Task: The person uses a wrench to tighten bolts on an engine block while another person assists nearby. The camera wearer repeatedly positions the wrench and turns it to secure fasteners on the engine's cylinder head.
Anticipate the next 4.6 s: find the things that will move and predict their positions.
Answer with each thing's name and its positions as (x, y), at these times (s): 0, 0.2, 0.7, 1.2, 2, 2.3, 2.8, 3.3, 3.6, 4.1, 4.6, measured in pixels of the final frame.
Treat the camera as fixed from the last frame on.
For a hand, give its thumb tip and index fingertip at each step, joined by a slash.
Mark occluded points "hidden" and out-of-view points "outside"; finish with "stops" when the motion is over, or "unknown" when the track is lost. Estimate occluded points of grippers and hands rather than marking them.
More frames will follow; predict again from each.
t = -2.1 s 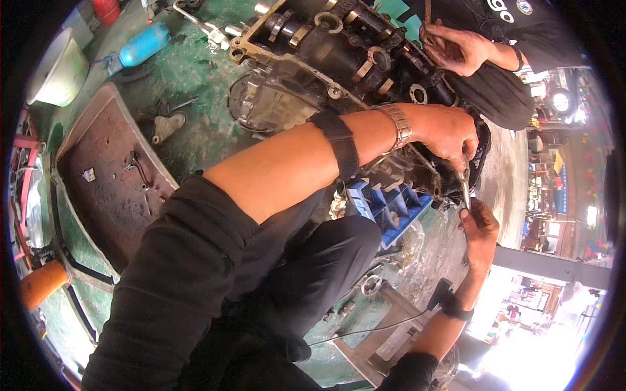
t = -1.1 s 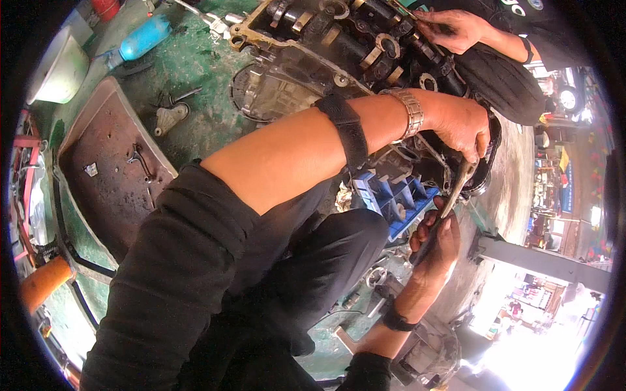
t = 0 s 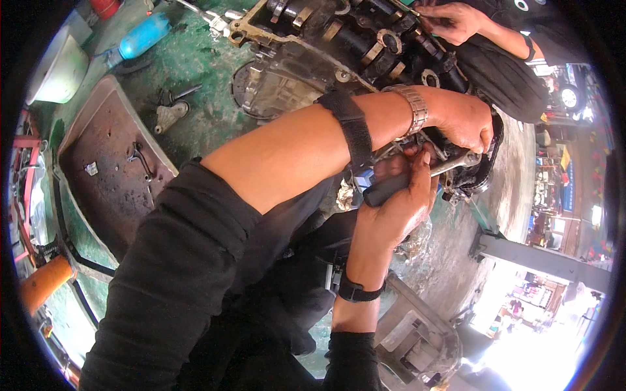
ratchet wrench with black grip: (423, 175) (428, 183) (473, 210) (478, 191) (488, 176) (483, 182) (468, 194) (459, 196) (449, 191) (435, 162) (473, 204)
left hand: (480, 154)/(482, 151) (483, 144)/(481, 143) (478, 132)/(482, 135) (476, 129)/(480, 131) (479, 140)/(485, 136) (480, 138)/(486, 137) (477, 138)/(487, 137) (477, 138)/(484, 140) (484, 143)/(486, 145) (482, 141)/(482, 140) (485, 131)/(473, 131)
right hand: (427, 153)/(424, 144) (423, 167)/(423, 160) (463, 208)/(457, 203) (470, 193)/(465, 190) (483, 181)/(486, 169) (479, 188)/(492, 174) (463, 198)/(460, 189) (462, 201)/(447, 187) (456, 189)/(442, 173) (438, 147)/(428, 141) (466, 208)/(456, 191)

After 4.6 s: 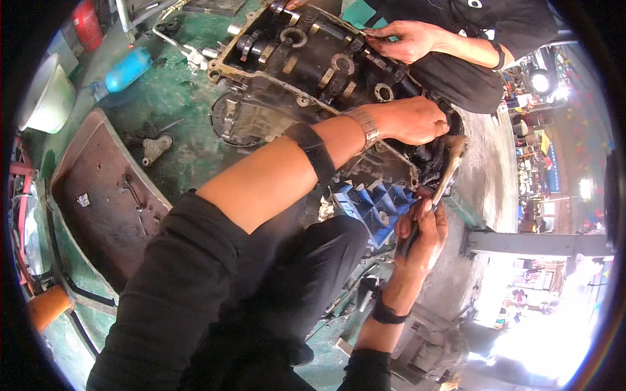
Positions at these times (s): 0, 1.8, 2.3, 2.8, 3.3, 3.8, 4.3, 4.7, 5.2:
ratchet wrench with black grip: (437, 196) (448, 190) (446, 194) (437, 201) (441, 195) (423, 206) (401, 202) (391, 182) (398, 195)
left hand: (444, 130)/(433, 132) (434, 156)/(430, 149) (436, 154)/(435, 152) (436, 152)/(438, 150) (435, 153)/(438, 151) (431, 163)/(436, 153) (437, 156)/(438, 153) (438, 155)/(440, 152) (443, 143)/(429, 140)
right hand: (430, 200)/(420, 187) (446, 201)/(447, 189) (442, 205)/(443, 192) (430, 210)/(428, 200) (436, 203)/(434, 195) (419, 211)/(411, 203) (400, 200)/(396, 189) (387, 170)/(381, 163) (393, 186)/(388, 176)

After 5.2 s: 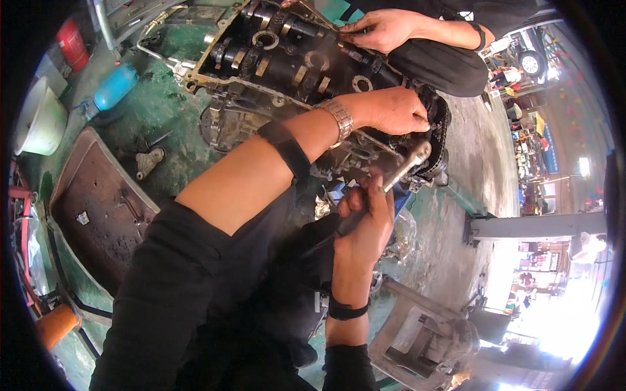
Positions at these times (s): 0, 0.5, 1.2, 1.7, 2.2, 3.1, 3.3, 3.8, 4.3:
ratchet wrench with black grip: (385, 188) (425, 194) (432, 188) (436, 184) (439, 179) (431, 189) (422, 191) (423, 190) (409, 198)
left hand: (429, 130)/(415, 129) (424, 134)/(421, 131) (422, 147)/(425, 136) (421, 150)/(423, 138) (420, 149)/(419, 138) (422, 144)/(429, 137) stops
right hand: (379, 179)/(374, 168) (412, 200)/(408, 202) (421, 196)/(422, 190) (426, 192)/(426, 187) (434, 184)/(435, 187) (427, 194)/(422, 204) (416, 200)/(411, 210) (416, 195)/(411, 200) (407, 201)/(398, 200)

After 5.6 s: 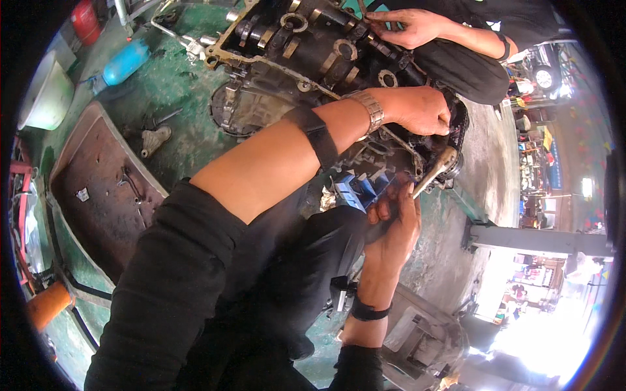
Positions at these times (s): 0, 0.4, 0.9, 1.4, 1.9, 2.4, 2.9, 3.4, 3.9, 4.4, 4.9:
ratchet wrench with black grip: (413, 195) (440, 200) (443, 189) (453, 176) (458, 168) (455, 171) (451, 174) (441, 196) (427, 198) (415, 191) (405, 186)
left hand: (443, 130)/(430, 127) (443, 135)/(438, 129) (447, 146)/(438, 138) (439, 153)/(437, 139) (436, 153)/(435, 139) (436, 152)/(438, 137) (437, 154)/(437, 138) (437, 151)/(441, 136) (450, 148)/(440, 138) (452, 147)/(440, 137) (448, 142)/(436, 134)
right hand: (410, 186)/(405, 179) (426, 202)/(422, 200) (434, 194)/(434, 190) (450, 185)/(454, 179) (453, 175)/(466, 163) (455, 176)/(465, 170) (455, 178)/(460, 182) (426, 202)/(440, 206) (412, 214)/(418, 206) (394, 208)/(402, 195) (388, 200)/(396, 185)

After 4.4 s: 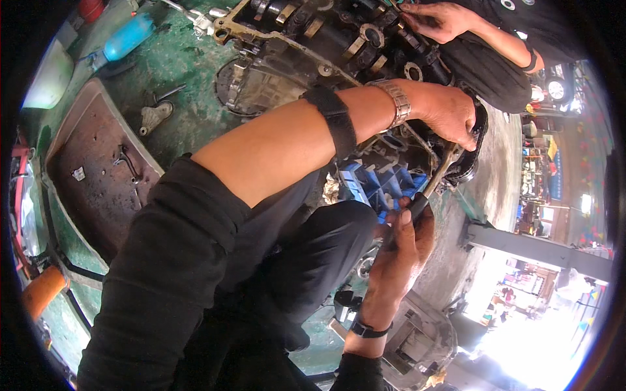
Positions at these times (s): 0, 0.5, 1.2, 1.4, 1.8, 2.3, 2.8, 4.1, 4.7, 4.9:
ratchet wrench with black grip: (427, 193) (418, 187) (442, 194) (445, 195) (453, 191) (468, 175) (455, 190) (450, 197) stops
left hand: (470, 152)/(457, 138) (466, 146)/(454, 136) (475, 132)/(448, 127) (466, 141)/(452, 132) (452, 149)/(453, 140) (449, 154)/(451, 139) (450, 153)/(452, 139) (453, 154)/(459, 136) stops
right hand: (407, 211)/(414, 196) (403, 202)/(410, 186) (429, 211)/(430, 203) (433, 208)/(434, 201) (446, 207)/(447, 198) (465, 188)/(474, 180) (449, 199)/(447, 199) (449, 200)/(438, 207) (442, 205)/(435, 207) (437, 207)/(435, 207)

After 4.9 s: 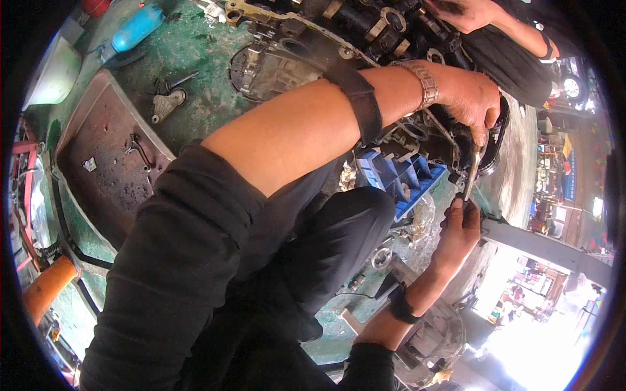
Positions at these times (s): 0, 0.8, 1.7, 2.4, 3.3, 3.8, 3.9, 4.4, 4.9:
ratchet wrench with black grip: (468, 191) (479, 177) (484, 160) (472, 164) (449, 167) (442, 158) (440, 160) (471, 174) (472, 167)
left hand: (477, 146)/(484, 127) (508, 105)/(472, 100) (481, 119)/(479, 110) (479, 122)/(479, 109) (479, 122)/(484, 112) (478, 118)/(483, 110) (479, 119)/(484, 110) (495, 108)/(477, 106) (482, 115)/(479, 108)
right hand: (458, 199)/(455, 199) (471, 190)/(472, 189) (480, 170)/(487, 167) (468, 172)/(469, 177) (431, 176)/(435, 171) (419, 166)/(424, 160) (416, 168)/(422, 161) (456, 179)/(455, 180) (458, 176)/(457, 179)

